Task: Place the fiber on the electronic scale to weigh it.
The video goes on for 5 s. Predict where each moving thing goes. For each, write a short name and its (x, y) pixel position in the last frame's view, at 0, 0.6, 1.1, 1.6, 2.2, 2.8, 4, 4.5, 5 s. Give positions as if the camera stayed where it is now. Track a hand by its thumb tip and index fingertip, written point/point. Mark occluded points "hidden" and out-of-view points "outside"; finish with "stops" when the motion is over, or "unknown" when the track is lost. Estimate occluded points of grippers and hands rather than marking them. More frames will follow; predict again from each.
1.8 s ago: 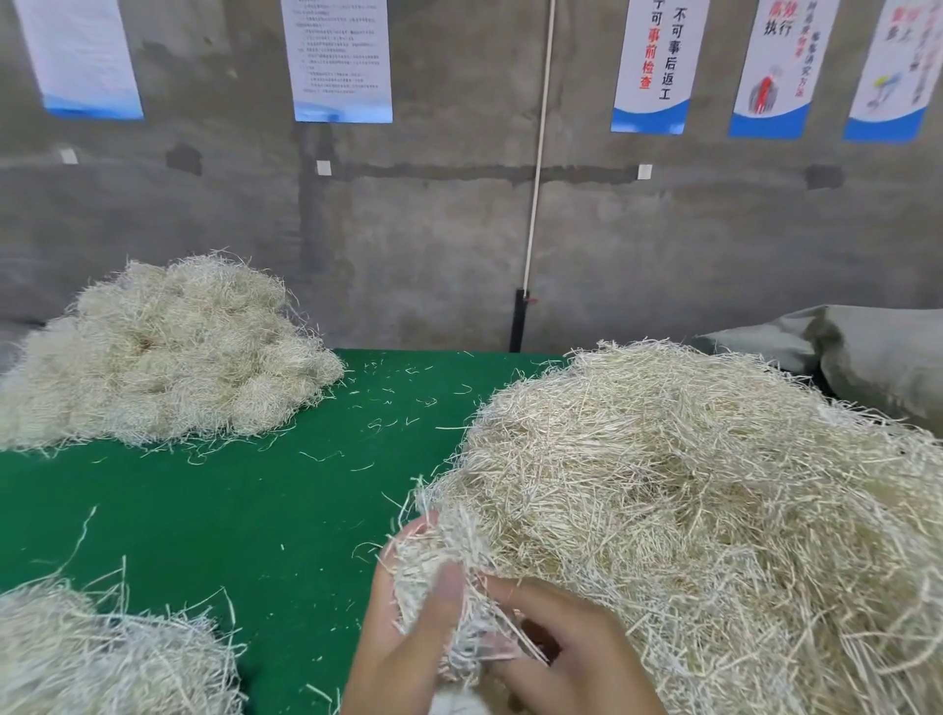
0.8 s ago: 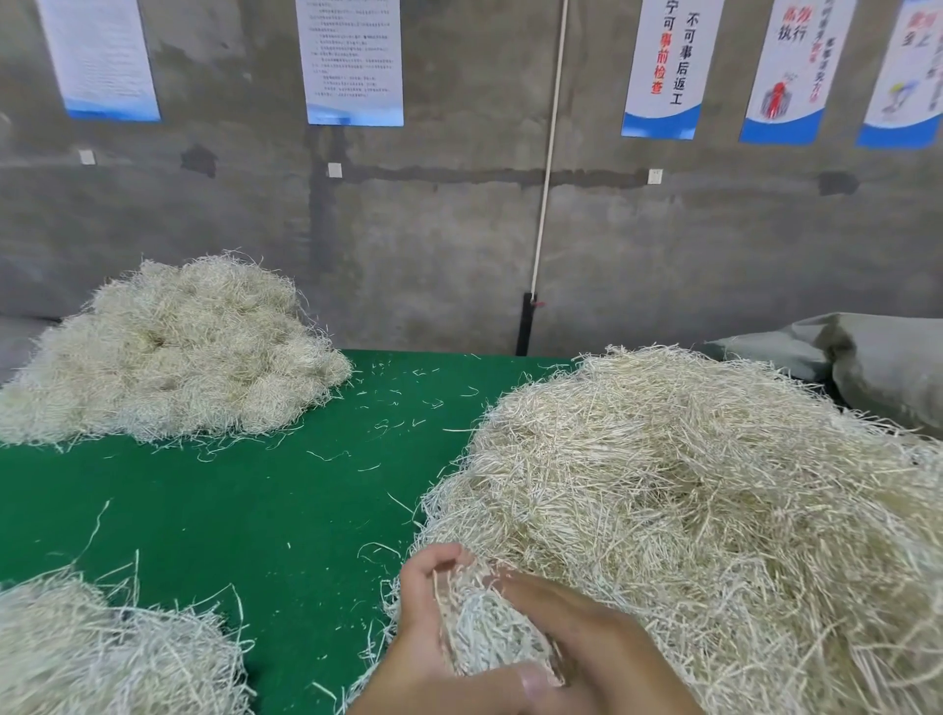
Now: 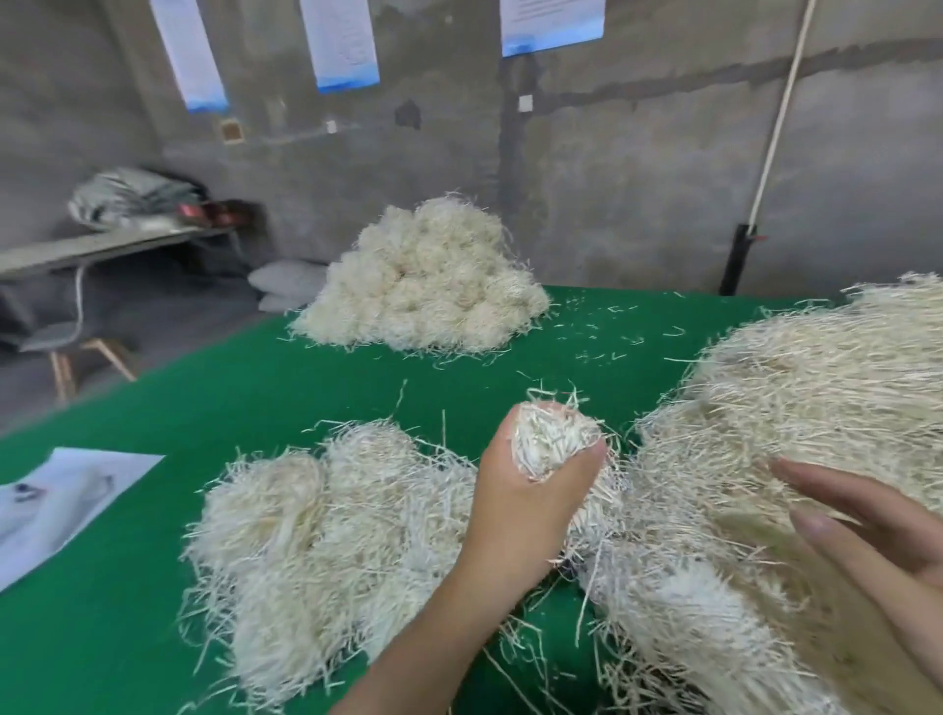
pale fiber ball: (560, 450) (299, 574) (327, 568) stops
large loose fiber bunch: hidden hidden hidden hidden (902, 488) (633, 448) (620, 443) (573, 469) (620, 525)
left hand: (615, 447)/(525, 384) (335, 598)/(342, 531) (345, 605)/(360, 515) (551, 624)/(554, 489) (914, 555)/outside (618, 422)/(668, 460) unknown
right hand: (826, 535)/(799, 459) (778, 553)/(773, 482) (844, 542)/(814, 482) (923, 654)/(927, 508) (888, 549)/(864, 526) outside outside outside (701, 500)/(660, 444)

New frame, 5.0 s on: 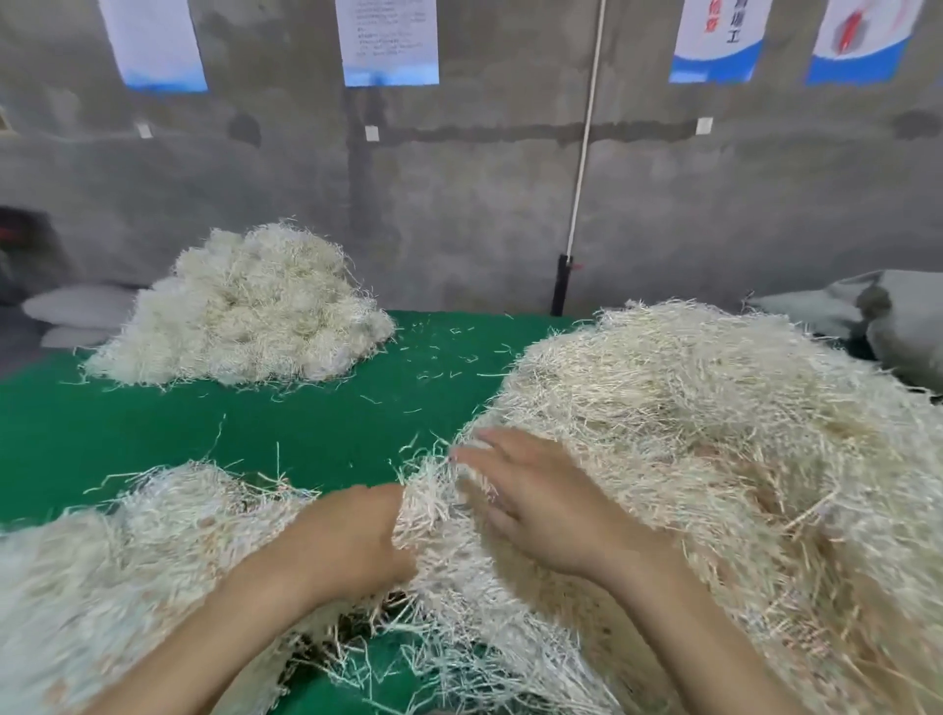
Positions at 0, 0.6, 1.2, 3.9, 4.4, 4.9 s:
large loose fiber bunch: (424, 523) (324, 419) (380, 384) (447, 535) (423, 536) (394, 538)
left hand: (415, 552)/(410, 525) (359, 432)/(321, 458) (377, 363)/(419, 366) (494, 544)/(485, 568) unknown
right hand: (475, 489)/(448, 449) (598, 528)/(569, 488) (321, 389)/(403, 360) (595, 554)/(567, 497) (631, 522)/(627, 531) (656, 550)/(616, 500)

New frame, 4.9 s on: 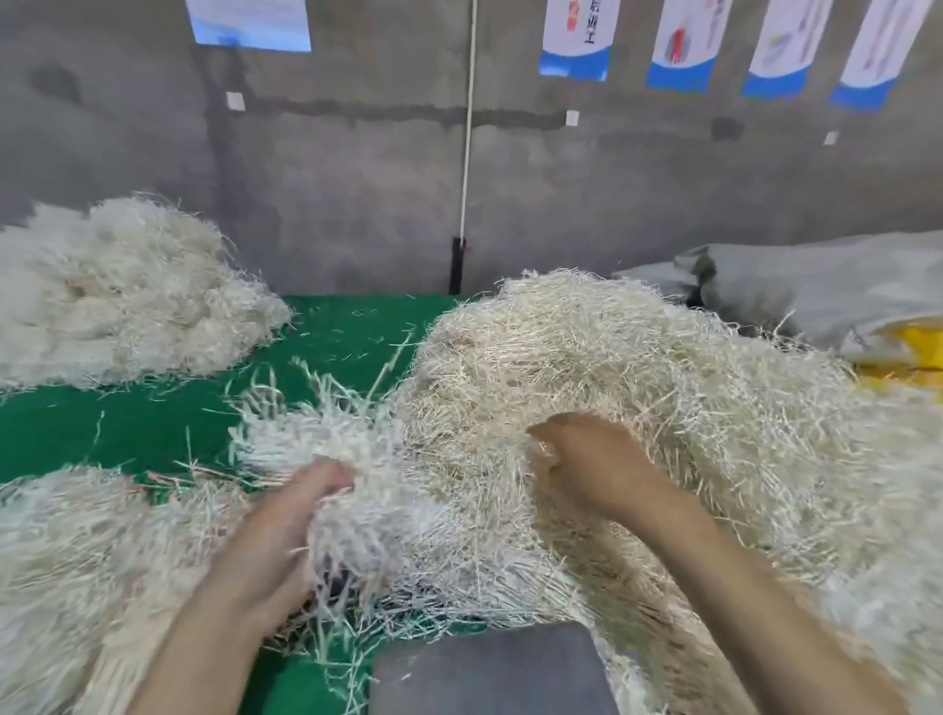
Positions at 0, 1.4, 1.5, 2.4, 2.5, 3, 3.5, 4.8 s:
large loose fiber bunch: (342, 479) outside stops
small fiber tuft: hidden hidden hidden hidden hidden hidden (394, 432) (394, 373)
left hand: (359, 463)/(348, 454) (436, 568)/(454, 527) (454, 542)/(470, 518) (468, 547)/(484, 542) (445, 530)/(463, 526) (386, 493)/(403, 489) (425, 454)/(383, 383) (430, 366)/(452, 380)
right hand: (563, 470)/(528, 436) (576, 689)/(544, 534) (576, 624)/(557, 520) (551, 562)/(530, 526) (571, 529)/(558, 490) (528, 477)/(531, 492) (441, 407)/(458, 432) (450, 341)/(449, 372)

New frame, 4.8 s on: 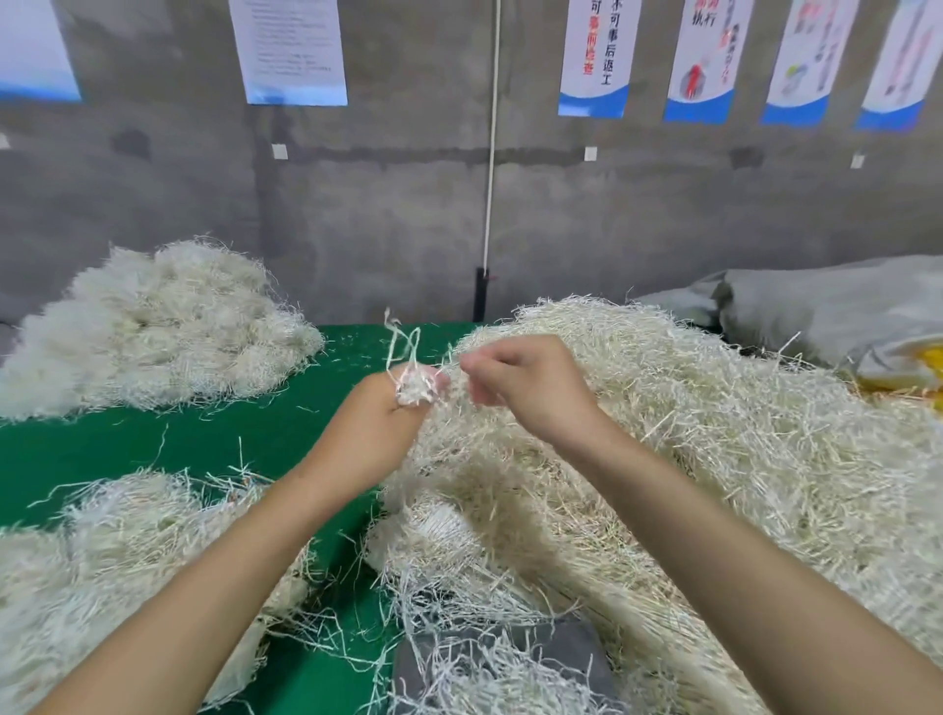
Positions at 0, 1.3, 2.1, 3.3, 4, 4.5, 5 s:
small fiber tuft: (415, 386) (400, 478) (360, 394) (486, 429) (480, 661) (498, 658) (498, 658)
left hand: (446, 381)/(465, 393) (457, 449)/(423, 426) (345, 367)/(372, 381) (465, 430)/(447, 411) (467, 567)/(477, 557) (501, 500)/(521, 500) (488, 493)/(501, 501)
right hand: (464, 358)/(462, 386) (460, 361)/(476, 392) (531, 443)/(523, 388) (498, 447)/(497, 424) (515, 628)/(531, 636) (591, 480)/(589, 493) (570, 505)/(555, 482)

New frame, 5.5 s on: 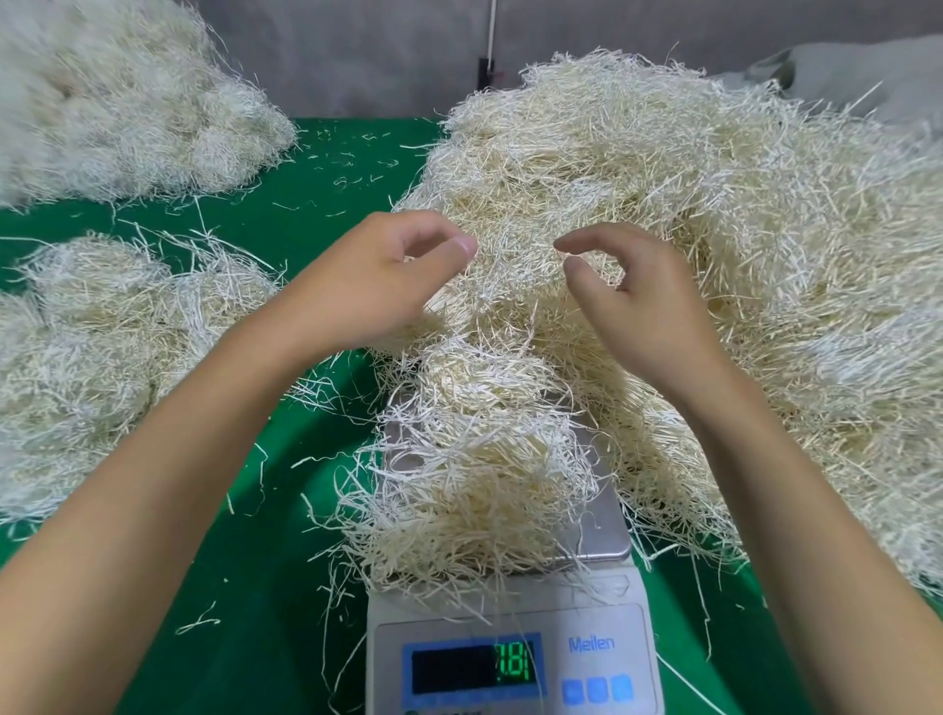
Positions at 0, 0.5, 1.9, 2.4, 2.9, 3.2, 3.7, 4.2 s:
thin fiber tuft: hidden hidden hidden hidden (470, 214) (470, 200) (441, 204) (489, 220)
left hand: (473, 233)/(484, 249) (457, 228)/(467, 234) (470, 229)/(479, 242) (467, 203)/(463, 197) (501, 227)/(473, 189) (443, 143)/(437, 202) (352, 153)/(370, 152) (381, 175)/(393, 174)
right hand: (575, 253)/(555, 237) (559, 282)/(530, 223) (554, 185)/(536, 179) (514, 243)/(499, 188) (505, 221)/(529, 237) (464, 215)/(475, 186) (523, 232)/(538, 199) (599, 226)/(611, 192)

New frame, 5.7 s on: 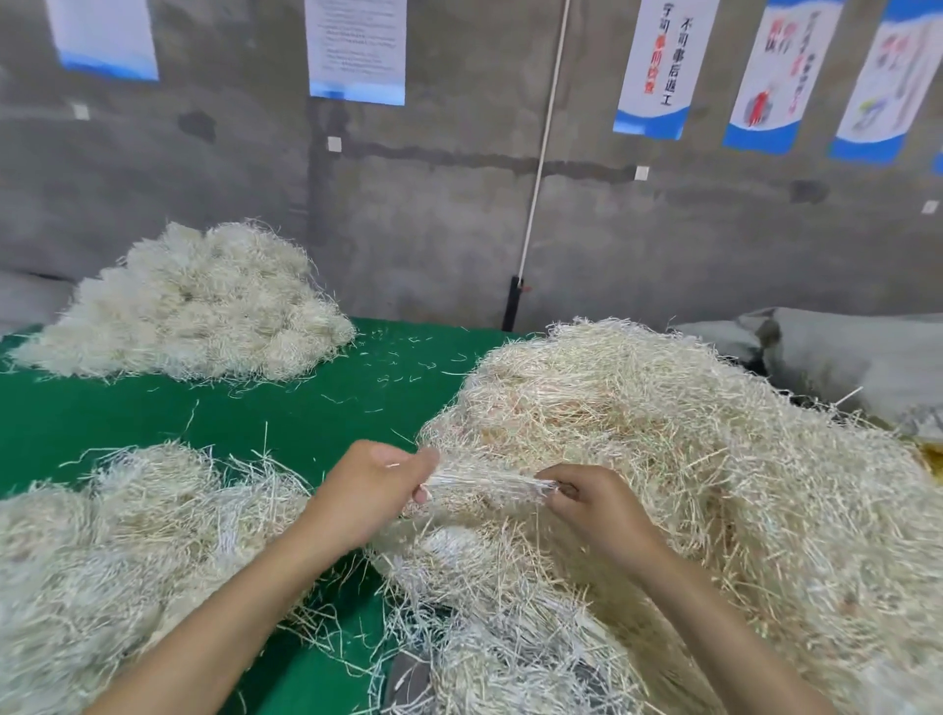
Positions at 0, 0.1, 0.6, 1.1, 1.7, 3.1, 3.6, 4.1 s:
thin fiber tuft: (483, 484) (503, 488) (512, 477) (521, 476) (418, 559) (425, 404) (547, 522) outside
left hand: (439, 445)/(428, 499) (447, 460)/(424, 518) (419, 418)/(426, 456) (394, 453)/(377, 488) (427, 606)/(357, 575) (420, 372)/(450, 382) (418, 450)/(431, 468) (486, 540)/(499, 540)
right hand: (544, 498)/(530, 478) (575, 493)/(560, 472) (636, 493)/(623, 476) (709, 470)/(713, 455) (566, 458)/(542, 406) (518, 451)/(541, 347) (552, 549)/(605, 569) (640, 600)/(604, 549)

